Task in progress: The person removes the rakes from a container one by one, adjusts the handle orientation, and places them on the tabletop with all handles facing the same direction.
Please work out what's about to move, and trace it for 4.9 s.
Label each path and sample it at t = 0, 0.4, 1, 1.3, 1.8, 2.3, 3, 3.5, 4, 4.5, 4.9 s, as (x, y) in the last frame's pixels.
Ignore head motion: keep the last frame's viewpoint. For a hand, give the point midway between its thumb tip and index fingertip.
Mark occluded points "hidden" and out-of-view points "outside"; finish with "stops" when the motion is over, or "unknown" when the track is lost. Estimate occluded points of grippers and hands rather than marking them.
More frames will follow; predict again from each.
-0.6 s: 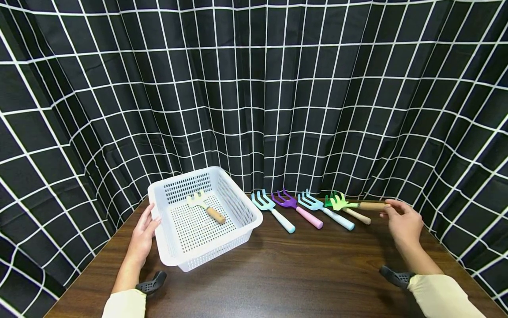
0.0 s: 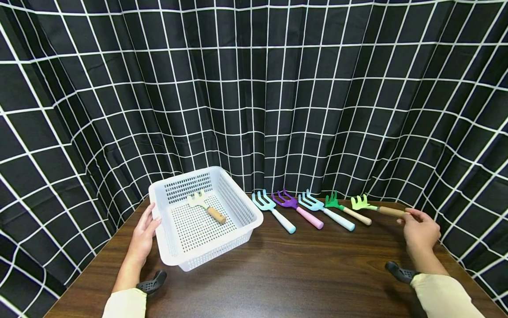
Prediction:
right hand: (410, 213) (412, 219) (409, 231) (407, 230) (401, 228) (400, 228) (396, 221) (375, 207) (350, 196) (326, 191) (307, 190)

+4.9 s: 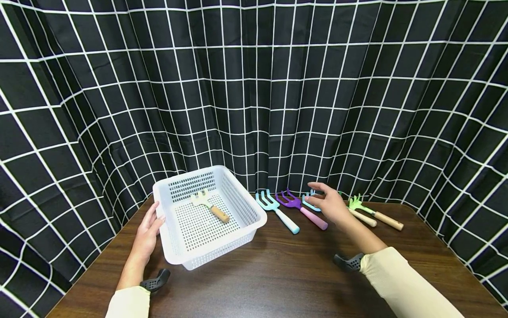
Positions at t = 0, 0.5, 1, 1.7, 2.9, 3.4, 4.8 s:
right hand: (312, 191) (290, 192) (271, 194) (247, 197) (225, 206) (221, 214) (220, 223)

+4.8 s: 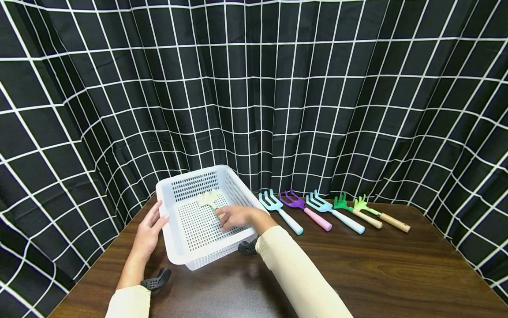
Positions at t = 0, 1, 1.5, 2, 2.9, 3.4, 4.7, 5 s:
pale green three-tine rake with wooden handle: (215, 208) (225, 202) (226, 202) (226, 204) (235, 211) (247, 209) (278, 210) (289, 207)
right hand: (223, 224) (226, 203) (230, 199) (236, 195) (253, 195) (271, 195) (309, 200) (322, 200)

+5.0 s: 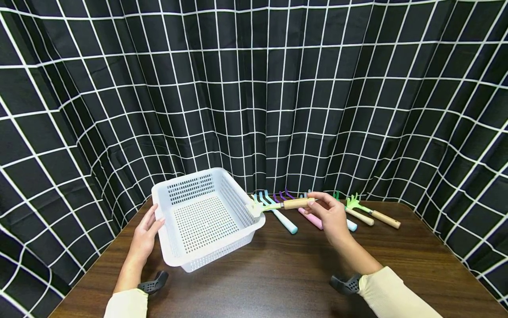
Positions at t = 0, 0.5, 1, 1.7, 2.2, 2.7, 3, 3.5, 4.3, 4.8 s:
pale green three-tine rake with wooden handle: (282, 206) (299, 209) (296, 223) (289, 233) (288, 240) (285, 238) stops
right hand: (314, 198) (333, 205) (325, 221) (316, 240) (312, 254) (308, 256) (306, 255) stops

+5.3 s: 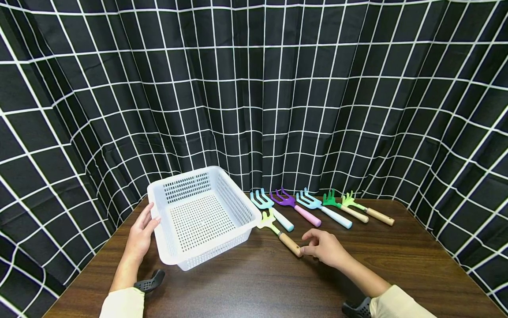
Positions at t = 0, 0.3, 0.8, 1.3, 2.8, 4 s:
right hand: (306, 246) (311, 244) (323, 236) (338, 229) (362, 217) (361, 220)

